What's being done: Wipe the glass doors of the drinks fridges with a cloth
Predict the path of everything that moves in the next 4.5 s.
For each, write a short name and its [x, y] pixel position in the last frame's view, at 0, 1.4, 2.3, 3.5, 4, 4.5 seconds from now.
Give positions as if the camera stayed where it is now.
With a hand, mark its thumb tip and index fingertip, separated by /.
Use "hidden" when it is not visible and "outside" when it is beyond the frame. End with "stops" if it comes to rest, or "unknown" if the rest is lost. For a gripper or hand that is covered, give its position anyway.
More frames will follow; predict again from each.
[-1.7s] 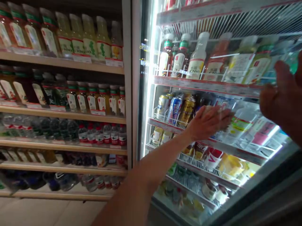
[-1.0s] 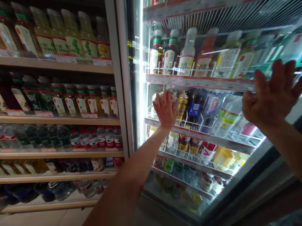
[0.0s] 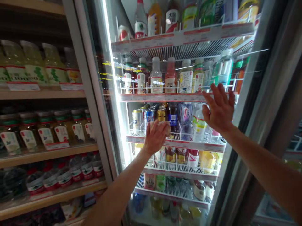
small beige patterned cloth: [162, 129] [137, 94] [133, 86] [162, 82] [160, 71] [163, 69]
left hand: [157, 132]/[159, 121] [150, 99]/[146, 87] [147, 89]/[143, 77] [164, 83]/[166, 69] [162, 75]/[165, 61] [170, 72]/[172, 59]
right hand: [202, 106]/[201, 92] [202, 106]/[202, 89] [202, 106]/[202, 90] [204, 92]/[206, 76] [210, 82]/[214, 65] [209, 83]/[214, 64]

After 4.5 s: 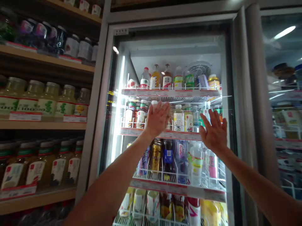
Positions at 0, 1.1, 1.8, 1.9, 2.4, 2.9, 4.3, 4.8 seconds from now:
small beige patterned cloth: [162, 113] [160, 100] [155, 106] [130, 100] [129, 113] [137, 120] [153, 150] [151, 170]
left hand: [167, 116]/[169, 106] [166, 104]/[166, 94] [160, 110]/[163, 102] [145, 104]/[144, 95] [141, 117]/[137, 107] [147, 125]/[144, 115] [153, 155]/[154, 144] [154, 176]/[159, 166]
right hand: [198, 126]/[199, 113] [199, 126]/[199, 114] [198, 126]/[198, 114] [198, 126]/[198, 115] [199, 127]/[199, 115] [199, 126]/[199, 115] [200, 127]/[199, 115] [189, 145]/[185, 133]

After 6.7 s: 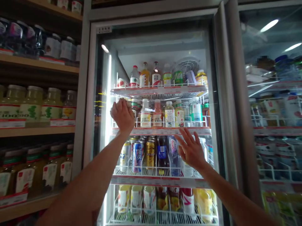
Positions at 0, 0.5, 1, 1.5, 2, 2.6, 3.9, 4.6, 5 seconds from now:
small beige patterned cloth: [125, 108] [141, 104] [153, 110] [160, 115] [159, 116] [128, 120] [113, 171] [151, 149] [138, 139]
left hand: [137, 110]/[133, 100] [149, 109]/[148, 98] [156, 113]/[157, 102] [161, 118]/[165, 108] [162, 122]/[166, 113] [140, 125]/[137, 113] [125, 172]/[122, 161] [150, 151]/[148, 137] [131, 148]/[127, 136]
right hand: [179, 145]/[174, 135] [179, 146]/[175, 135] [180, 146]/[175, 135] [180, 146]/[175, 136] [180, 146]/[175, 136] [180, 146]/[175, 135] [180, 146]/[176, 137] [169, 153]/[163, 142] [137, 154]/[136, 147]

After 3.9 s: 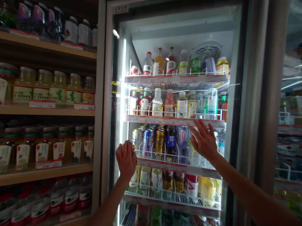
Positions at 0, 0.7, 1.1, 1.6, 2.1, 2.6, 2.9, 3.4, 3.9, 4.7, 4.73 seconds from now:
small beige patterned cloth: [128, 151] [164, 135] [151, 125] [177, 128] [181, 147] [170, 147] [230, 149] [211, 142] [182, 129] [196, 115] [190, 118]
left hand: [138, 153]/[136, 143] [162, 137]/[161, 124] [144, 133]/[141, 122] [150, 135]/[147, 124] stops
right hand: [192, 135]/[188, 126] [181, 140]/[176, 129] [149, 139]/[148, 133] [177, 139]/[180, 133] [185, 155]/[179, 148] [164, 154]/[164, 145] [207, 155]/[210, 144] [195, 150]/[195, 140] [184, 135]/[181, 125] [193, 122]/[195, 110] [190, 124]/[190, 113]

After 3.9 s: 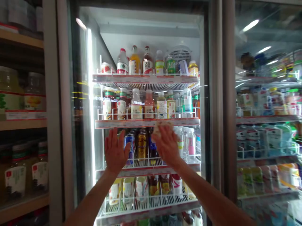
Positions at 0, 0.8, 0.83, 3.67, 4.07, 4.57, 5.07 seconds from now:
small beige patterned cloth: [162, 131] [175, 115] [169, 119] [170, 129] [172, 140] [195, 127] [199, 143]
right hand: [166, 137]/[161, 127] [173, 123]/[173, 111] [170, 125]/[169, 114] [170, 140]/[166, 130] [170, 151]/[165, 142] [190, 139]/[191, 127] [195, 156]/[194, 146]

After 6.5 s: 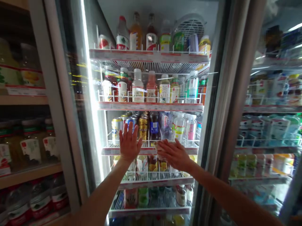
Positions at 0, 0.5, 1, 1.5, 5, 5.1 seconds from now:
small beige patterned cloth: [161, 149] [200, 134] [178, 118] [157, 126] [171, 125] hidden
left hand: [141, 137]/[137, 125] [141, 137]/[137, 126] [141, 137]/[137, 126] [141, 137]/[137, 125] [145, 132]/[146, 117] [147, 133]/[146, 119]
right hand: [165, 151]/[157, 145] [195, 141]/[198, 131] [175, 131]/[172, 120] [158, 137]/[152, 128] [172, 130]/[181, 130] unknown

